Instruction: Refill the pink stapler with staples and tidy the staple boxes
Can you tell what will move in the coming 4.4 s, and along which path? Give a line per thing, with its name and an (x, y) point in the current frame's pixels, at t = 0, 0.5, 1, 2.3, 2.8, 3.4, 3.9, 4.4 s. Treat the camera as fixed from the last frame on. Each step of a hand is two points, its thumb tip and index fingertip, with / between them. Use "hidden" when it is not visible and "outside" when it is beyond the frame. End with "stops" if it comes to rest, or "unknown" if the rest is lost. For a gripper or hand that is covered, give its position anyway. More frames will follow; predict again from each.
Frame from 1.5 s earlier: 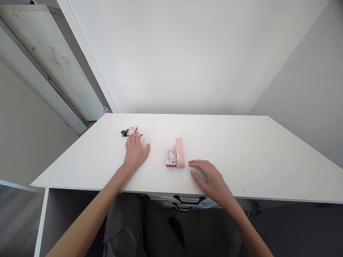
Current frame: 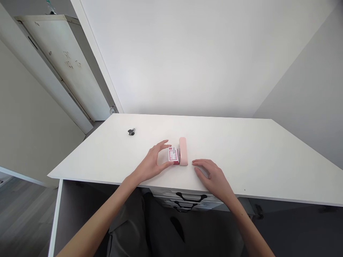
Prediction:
pink stapler: (183, 151) (183, 151) (183, 151) hidden (186, 150) (218, 147) (250, 144) (257, 146)
red and white staple box: (173, 154) (176, 153) (176, 153) hidden (180, 153) (211, 148) (243, 147) (249, 149)
red and white staple box: (175, 161) (175, 161) (175, 161) hidden hidden hidden hidden (254, 155)
small black binder clip: (131, 132) (131, 132) (142, 133) hidden (176, 144) (208, 139) (242, 137) (247, 139)
left hand: (173, 162)/(169, 141) (151, 144)/(145, 134) (141, 141)/(142, 132) (133, 149)/(135, 141) (132, 149)/(135, 142) (132, 148)/(135, 141) stops
right hand: (197, 168)/(193, 166) (197, 168)/(192, 166) (197, 167)/(192, 166) (164, 150)/(162, 143) (161, 167)/(158, 163) (188, 154)/(186, 148) (217, 144)/(216, 142) (229, 146)/(221, 144)

